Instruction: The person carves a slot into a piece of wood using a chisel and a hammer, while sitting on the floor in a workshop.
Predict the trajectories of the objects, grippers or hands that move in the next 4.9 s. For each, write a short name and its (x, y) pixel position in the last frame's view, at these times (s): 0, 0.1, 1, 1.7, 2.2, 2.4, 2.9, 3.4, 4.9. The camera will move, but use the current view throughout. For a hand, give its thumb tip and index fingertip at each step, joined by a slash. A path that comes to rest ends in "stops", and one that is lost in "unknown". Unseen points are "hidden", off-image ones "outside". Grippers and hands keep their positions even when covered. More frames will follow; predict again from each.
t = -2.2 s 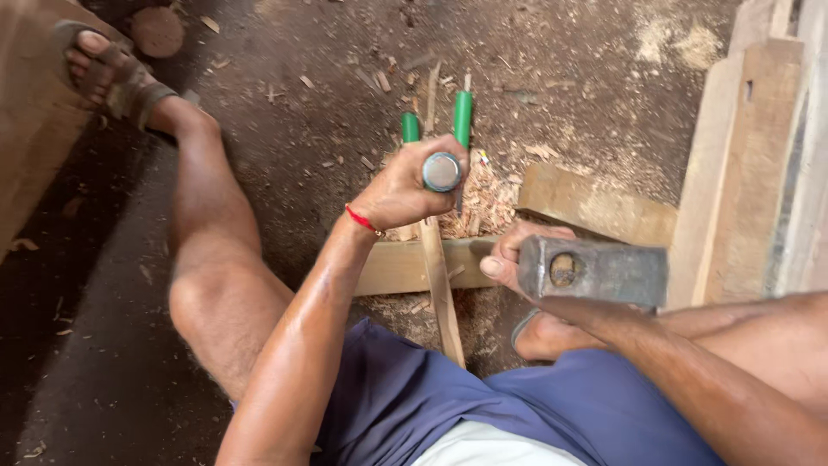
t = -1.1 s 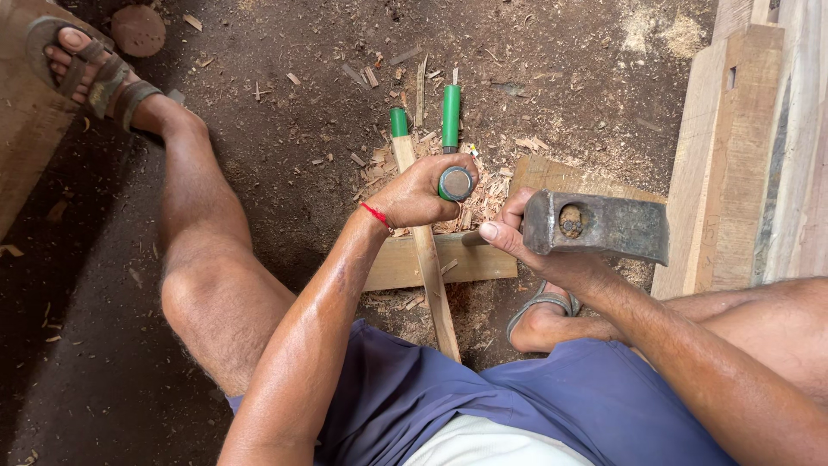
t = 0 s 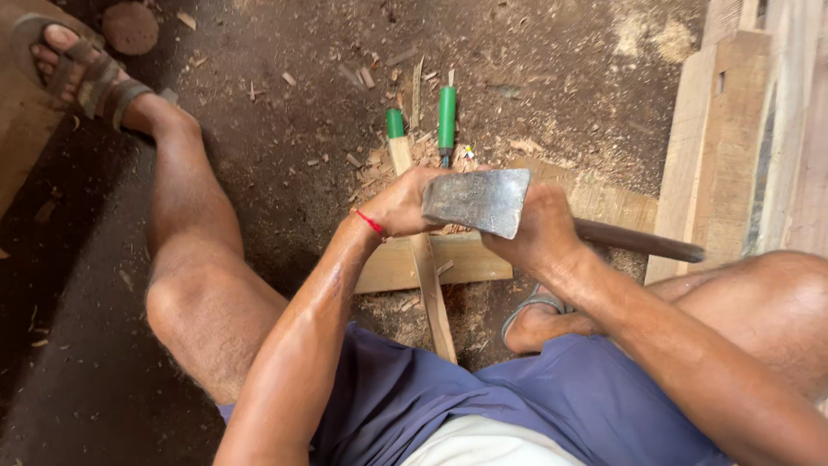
adze-shaped hammer with wooden handle: (505, 210) (513, 215) (508, 213) (572, 240) (590, 196) (588, 189) (584, 188) (522, 172) (526, 244)
wide chisel with green handle: hidden hidden hidden (407, 173) (444, 184) (445, 186) (446, 189) (439, 190) (430, 207)
left hand: (459, 223)/(472, 196) (458, 223)/(466, 197) (454, 224)/(461, 183) (433, 194)/(430, 177) (453, 210)/(459, 187) (451, 211)/(459, 188) (453, 215)/(460, 193) (449, 212)/(462, 190) (446, 225)/(448, 211)
right hand: (486, 210)/(475, 190) (486, 202)/(481, 193) (488, 214)/(491, 215) (486, 242)/(514, 239) (496, 202)/(521, 199) (496, 199)/(521, 193) (491, 198)/(514, 192) (489, 172)/(484, 164) (476, 238)/(485, 225)

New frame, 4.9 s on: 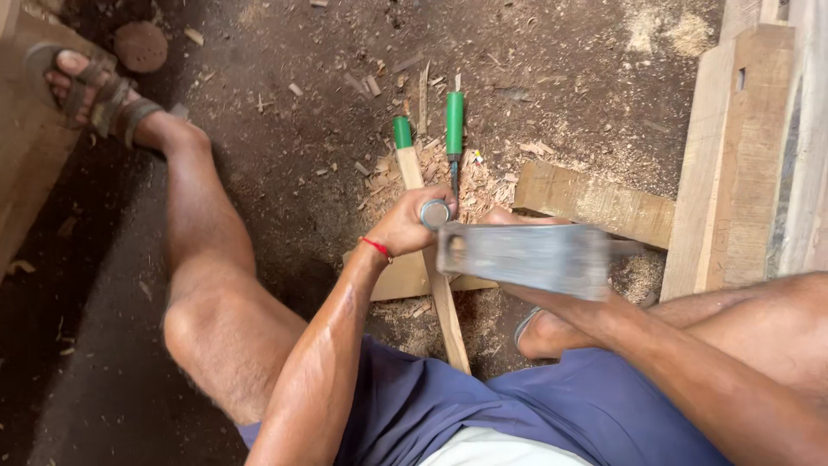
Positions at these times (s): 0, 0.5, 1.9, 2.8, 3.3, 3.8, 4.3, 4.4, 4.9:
adze-shaped hammer with wooden handle: (530, 258) (603, 259) (598, 183) (595, 184) (592, 185) (505, 220) (464, 225) (482, 237) (450, 216)
wide chisel with green handle: (433, 214) (394, 146) (398, 221) (398, 222) (402, 222) (399, 220) (396, 218) hidden hidden
left hand: (450, 232)/(452, 217) (408, 175)/(412, 127) (423, 230)/(415, 218) (424, 234)/(418, 219) (427, 234)/(421, 222) (444, 230)/(430, 202) (446, 224)/(433, 208) (446, 226)/(434, 209) (448, 218)/(435, 199)
right hand: (479, 252)/(488, 239) (502, 264)/(527, 260) (500, 217)/(515, 216) (498, 216)/(511, 217) (494, 218)/(508, 216) (459, 225)/(452, 199) (454, 220)/(453, 200) (457, 231)/(462, 209) (465, 212)/(451, 187)

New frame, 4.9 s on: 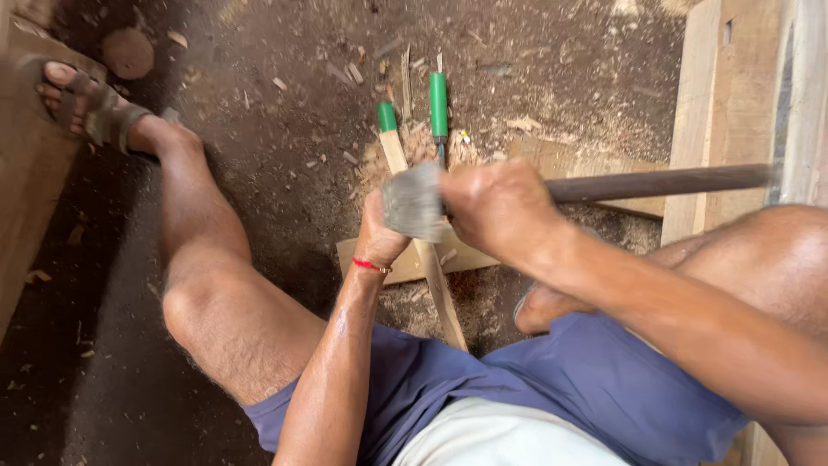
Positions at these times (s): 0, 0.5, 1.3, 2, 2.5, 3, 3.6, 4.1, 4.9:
adze-shaped hammer with wooden handle: (433, 202) (430, 197) (436, 192) (560, 201) (571, 179) (555, 189) (434, 201) (466, 192) (719, 126)
wide chisel with green handle: hidden hidden hidden (360, 188) (388, 224) (394, 221) hidden hidden (354, 166)
left hand: (436, 207)/(422, 189) (438, 207)/(429, 191) (431, 201)/(419, 183) (400, 203)/(387, 192) (413, 231)/(404, 220) (418, 230)/(408, 216) (441, 212)/(420, 183) (458, 205)/(437, 175) (389, 178)/(363, 167)
right hand: (447, 197)/(431, 173) (449, 192)/(447, 192) (441, 185)/(437, 170) (469, 225)/(479, 215) (480, 208)/(490, 201) (466, 222)/(477, 214) (445, 205)/(446, 201) (458, 204)/(457, 203) (576, 133)/(617, 84)

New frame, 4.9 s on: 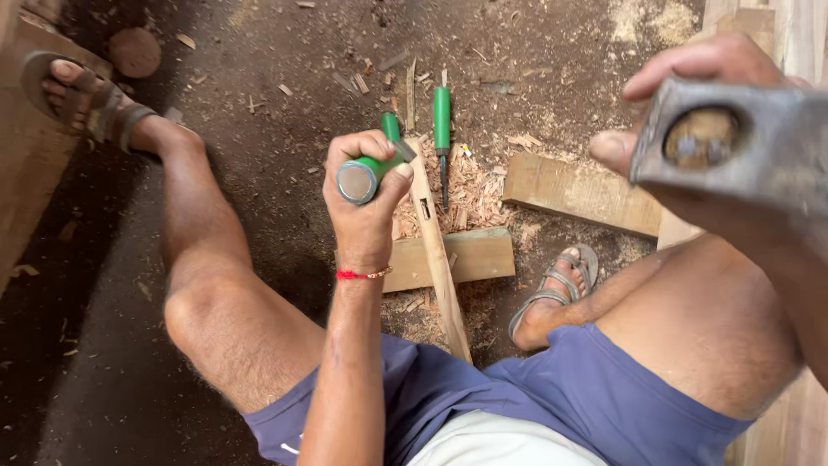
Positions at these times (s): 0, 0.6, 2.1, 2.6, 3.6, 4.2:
adze-shaped hammer with wooden handle: (731, 145) (675, 72) (480, 225) (542, 189) (543, 185) (447, 227)
wide chisel with green handle: (373, 170) (406, 220) (422, 202) (383, 196) (418, 211) hidden
left hand: (405, 183)/(382, 171) (429, 229)/(424, 213) (443, 201)/(442, 201) (419, 195)/(400, 182) (450, 215)/(438, 195) (450, 201)/(448, 199)
right hand: (595, 146)/(636, 102) (539, 130)/(567, 103) (449, 199)/(449, 188) (477, 180)/(490, 155) (481, 208)/(472, 181) (442, 197)/(429, 180)

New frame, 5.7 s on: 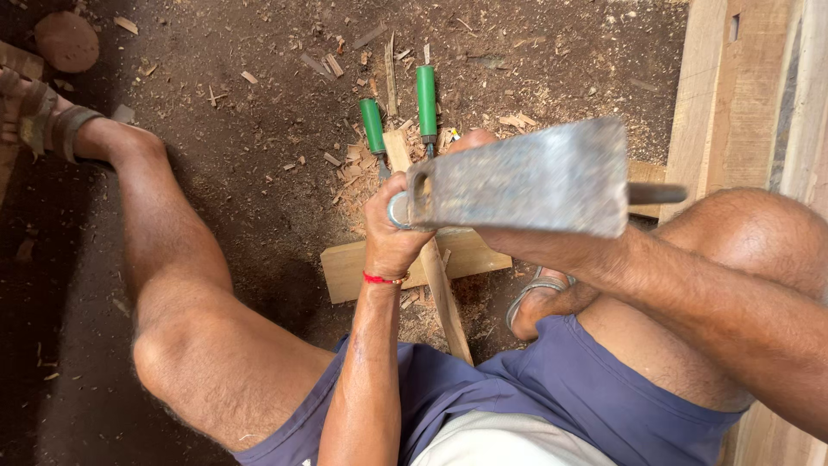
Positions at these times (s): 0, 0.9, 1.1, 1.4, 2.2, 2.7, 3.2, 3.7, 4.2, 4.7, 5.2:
adze-shaped hammer with wooden handle: (537, 181) (535, 143) (531, 142) (519, 166) (439, 238) (476, 236) (678, 227) (692, 147) (678, 162) (652, 166) (758, 93)
wide chisel with green handle: (401, 210) (373, 213) (385, 219) (394, 218) (398, 220) (405, 207) (400, 194) (325, 190) stops
narrow chisel with long green handle: (428, 129) (428, 129) (428, 129) (428, 129) (428, 129) (428, 129) (428, 129) (428, 129) (428, 129) (451, 101) (447, 150)
left hand: (449, 213)/(432, 197) (417, 216)/(396, 204) (419, 225)/(409, 214) (424, 226)/(416, 212) (442, 215)/(430, 205) (438, 207)/(428, 198) (429, 203)/(419, 184) (313, 160)/(278, 158) (457, 126)/(454, 96) (449, 141)/(447, 126) (450, 157)/(431, 143)
right hand: (470, 190)/(460, 171) (484, 193)/(483, 169) (477, 189)/(485, 168) (475, 201)/(471, 175) (448, 216)/(440, 199) (443, 221)/(452, 196) (528, 154)/(567, 120) (815, 77)/(806, 137) (779, 128)/(777, 182) (728, 143)/(748, 135) (642, 118)/(688, 88)

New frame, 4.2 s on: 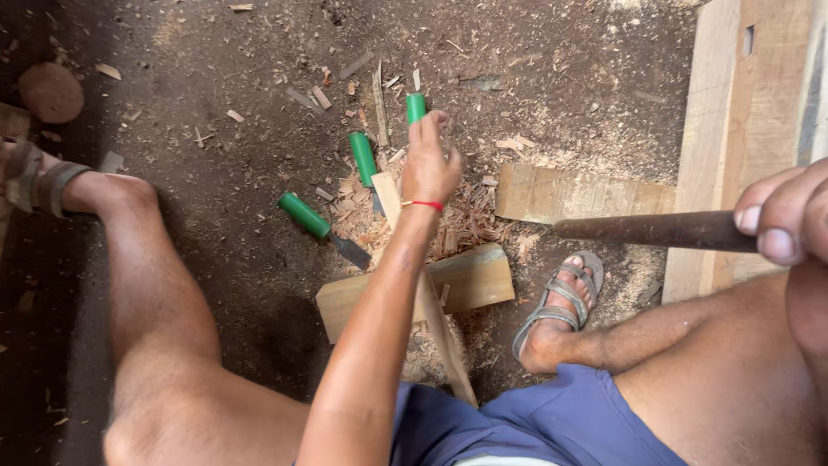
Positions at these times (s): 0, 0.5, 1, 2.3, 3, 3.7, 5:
adze-shaped hammer with wooden handle: (699, 230) (673, 255) (825, 230) (705, 228) (669, 244) (633, 273) (620, 140)
narrow chisel with long green handle: (417, 114) (437, 148) (390, 216) (354, 260) (366, 264) (424, 260) (339, 260)
left hand: (447, 155)/(442, 123) (439, 166)/(436, 149) (437, 232)/(416, 210) (402, 256)/(381, 254) (414, 268)/(393, 266) (446, 275)/(442, 249) (383, 247)/(363, 252)
right hand: (822, 207)/(818, 265) (768, 243)/(792, 232) (669, 238)/(728, 210) (553, 264)/(578, 216) (515, 281)/(539, 242) (477, 265)/(468, 248) (508, 218)/(546, 212)

